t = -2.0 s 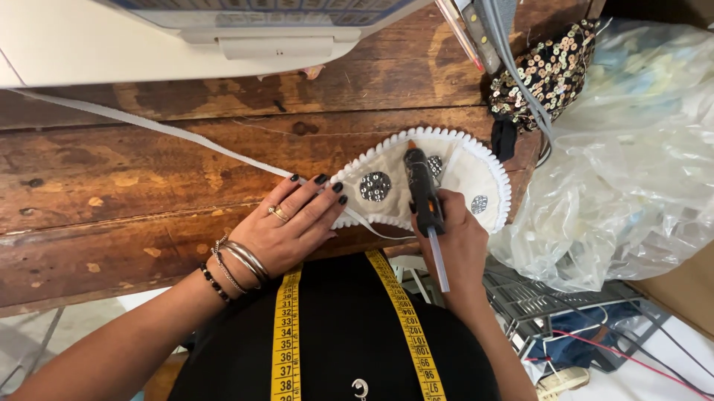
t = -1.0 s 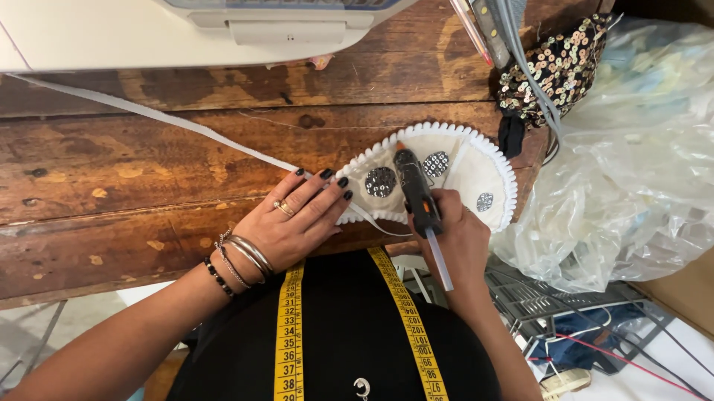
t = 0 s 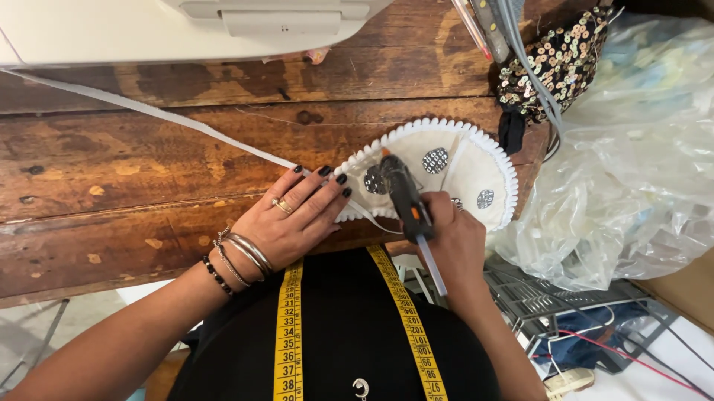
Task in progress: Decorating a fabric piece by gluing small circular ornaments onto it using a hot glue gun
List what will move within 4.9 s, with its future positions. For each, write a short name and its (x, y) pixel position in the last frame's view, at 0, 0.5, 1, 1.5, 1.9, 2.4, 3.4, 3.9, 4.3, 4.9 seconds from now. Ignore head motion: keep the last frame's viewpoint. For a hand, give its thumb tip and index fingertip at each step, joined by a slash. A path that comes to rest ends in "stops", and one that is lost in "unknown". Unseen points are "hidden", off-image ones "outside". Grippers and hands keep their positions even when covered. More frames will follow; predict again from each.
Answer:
black hot glue gun: (405, 198) (572, 220) (515, 197) (518, 191) stops
cream crescent fabric piece with silver dots: (433, 176) (401, 197) (430, 203) (444, 207) (435, 196) (429, 190) (417, 191) (413, 190) stops
long white ribbon: (201, 128) (192, 131) (212, 150) (220, 138) (219, 133) (215, 131) (208, 130) (206, 131) (209, 136) (211, 133)
left hand: (340, 219)/(346, 196) (284, 221)/(303, 208) (431, 205)/(396, 193) (408, 180)/(404, 176) (403, 166)/(396, 166) (392, 156)/(377, 157) (383, 148)/(370, 155) (384, 150)/(371, 158) (389, 153)/(375, 162) (396, 154)/(379, 168)
right hand: (412, 226)/(428, 202) (544, 238)/(578, 224) (518, 229)/(555, 201) (444, 184)/(436, 177) (440, 170)/(427, 167) (437, 167)/(424, 161) (437, 175)/(420, 164) (429, 178)/(428, 171) (480, 171)/(476, 165) (417, 173)/(414, 157)

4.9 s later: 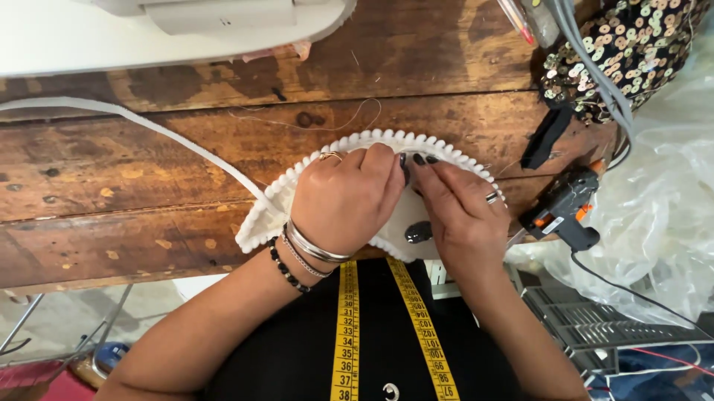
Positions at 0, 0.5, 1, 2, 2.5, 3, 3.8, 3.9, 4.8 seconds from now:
cream crescent fabric piece with silver dots: (406, 203) (403, 202) (394, 205) (388, 203) (384, 200) (380, 201) (367, 196) (367, 196) (364, 202)
left hand: (396, 159)/(376, 174) (395, 152)/(368, 168) (384, 147)/(369, 168) (370, 145)/(357, 170) (369, 152)/(344, 171) (371, 145)/(345, 168) (352, 149)/(328, 172) (352, 147)/(328, 171) (347, 145)/(328, 174)
right hand: (424, 180)/(419, 163) (429, 172)/(413, 155) (415, 185)/(410, 172) (409, 174)/(399, 156) (402, 176)/(402, 159) (392, 172)/(393, 151) (378, 177)/(383, 152) (378, 177)/(383, 152) (374, 174)/(374, 154)

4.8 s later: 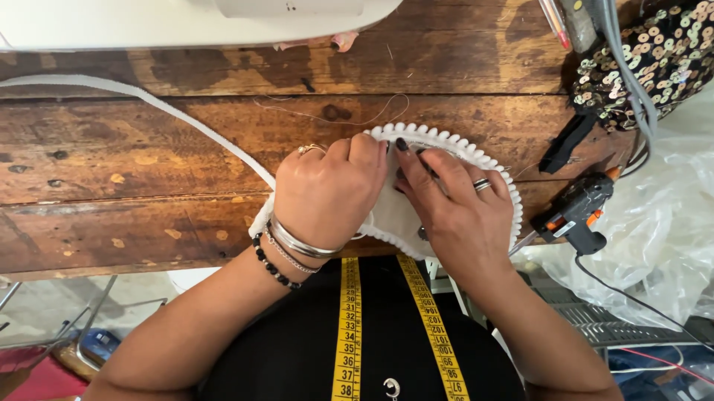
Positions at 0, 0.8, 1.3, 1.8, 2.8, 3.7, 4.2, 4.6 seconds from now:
cream crescent fabric piece with silver dots: (393, 200) (389, 197) (386, 206) (385, 207) (377, 193) (370, 200) (360, 203) (361, 200)
long white ribbon: (195, 124) (192, 122) (194, 125) (193, 125) (180, 114) (175, 112) stops
left hand: (379, 141)/(359, 170) (372, 141)/(345, 171) (364, 160)/(351, 188) (359, 165)/(347, 189) (343, 164)/(323, 182) stops
right hand: (403, 172)/(405, 152) (404, 177)/(409, 160) (411, 178)/(394, 149) (398, 179)/(393, 155) (394, 177)/(397, 146) (392, 184)/(377, 165) (373, 188)/(358, 160) (375, 193)/(372, 178)

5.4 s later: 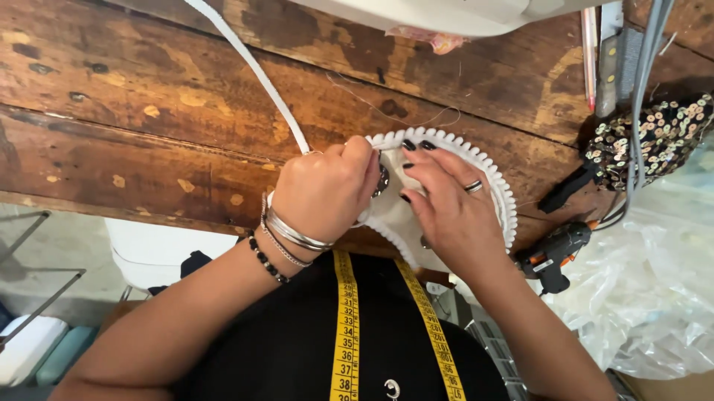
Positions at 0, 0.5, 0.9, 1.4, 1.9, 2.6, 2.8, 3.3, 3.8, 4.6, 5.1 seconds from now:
black hot glue gun: (557, 251) (557, 251) (557, 251) (557, 251) (557, 251) (557, 251) (557, 251) (557, 251) (554, 257) outside (518, 291)
cream crescent fabric piece with silver dots: (397, 192) (398, 181) (414, 195) (388, 196) (382, 195) (407, 188) (407, 188) (407, 188) (407, 188) (457, 190) (483, 189)
long white ribbon: (248, 58) (247, 61) (250, 61) (247, 62) (253, 59) (254, 68) (250, 73) (287, 108) (257, 47) (322, 95) (322, 95)
left hand: (375, 154)/(350, 168) (368, 158)/(347, 169) (367, 159)/(345, 170) (363, 157)/(348, 179) (358, 167)/(338, 182) (359, 213)/(353, 210) (369, 250)/(366, 235) (290, 30)/(272, 92) (215, 106)/(243, 112) (434, 288)/(477, 255) (448, 268)/(481, 247)
right hand: (407, 187)/(412, 169) (404, 202)/(414, 211) (453, 259)/(504, 243) (367, 234)/(404, 201) (348, 226)/(386, 192) (406, 221)/(392, 212) (381, 216)/(375, 200) (457, 221)/(452, 202) (547, 318)/(602, 289) outside (506, 354)/(482, 332)

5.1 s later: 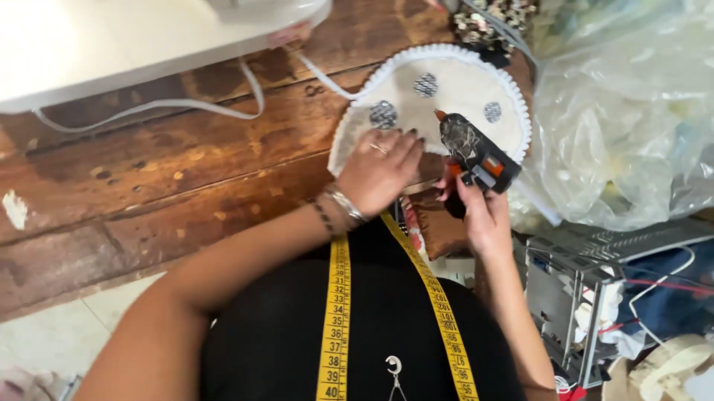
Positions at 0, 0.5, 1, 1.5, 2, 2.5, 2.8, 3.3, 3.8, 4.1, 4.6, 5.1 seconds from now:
black hot glue gun: (477, 154) (424, 133) (406, 134) (409, 127) (415, 123) (417, 119) (413, 126) (413, 122) (408, 131) (404, 139) (401, 146) (399, 152)
cream crescent fabric piece with silver dots: (424, 109) (442, 100) stops
left hand: (417, 167)/(423, 136) (332, 100)/(355, 84) (341, 74)/(355, 63) (337, 84)/(350, 71) (330, 176)/(336, 71) (319, 179)/(337, 73) (321, 176)/(336, 73) (320, 175)/(336, 73) (318, 174)/(336, 75) (318, 174)/(336, 75) (322, 179)/(339, 75) (321, 173)/(339, 75)
right hand: (460, 182)/(446, 183) (406, 156)/(415, 143) (407, 149)/(409, 124) (412, 137)/(413, 114) (407, 139)/(409, 111) (399, 144)/(408, 109) (409, 141)/(404, 114) (404, 141)/(401, 112) (398, 142)/(395, 122) (394, 146)/(389, 128) (392, 150)/(386, 132) (390, 153)/(384, 136)

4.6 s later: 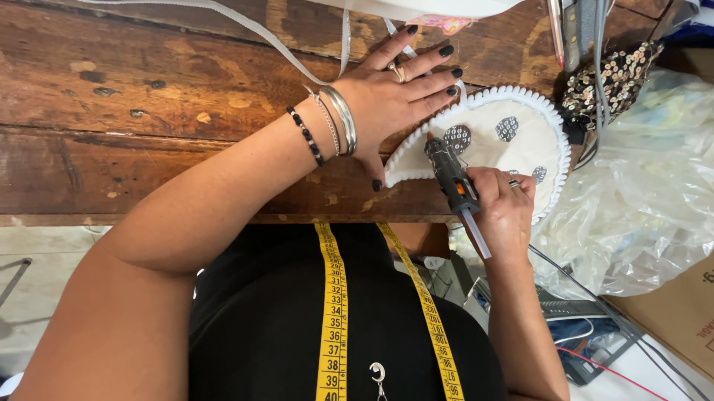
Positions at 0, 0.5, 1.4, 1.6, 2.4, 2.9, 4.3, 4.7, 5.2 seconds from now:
black hot glue gun: (451, 177) (445, 181) (440, 186) (436, 189) (425, 204) (422, 211) (600, 227) (572, 206) (578, 239)
cream crescent fabric piece with silver dots: (496, 145) (496, 145) (496, 145) (496, 145) (496, 145) (496, 145) (467, 155) (453, 156) (426, 153)
long white ribbon: (345, 51) (345, 51) (345, 51) (345, 51) (345, 51) (345, 51) (315, 48) (242, 93) (264, 106)
left hand: (377, 189)/(454, 91) (378, 182)/(453, 91) (378, 177)/(453, 91) (380, 179)/(455, 90) (384, 180)/(453, 91) (381, 182)/(453, 91) (391, 117)/(390, 112) (390, 173)/(373, 166) (352, 183)/(346, 200)
right hand: (461, 189)/(471, 172) (455, 190)/(466, 175) (469, 194)/(458, 181) (477, 198)/(456, 182) (463, 211)/(442, 201) (457, 217)/(439, 208) (578, 244)/(604, 221) (567, 230)/(590, 203) (440, 153)/(431, 151)

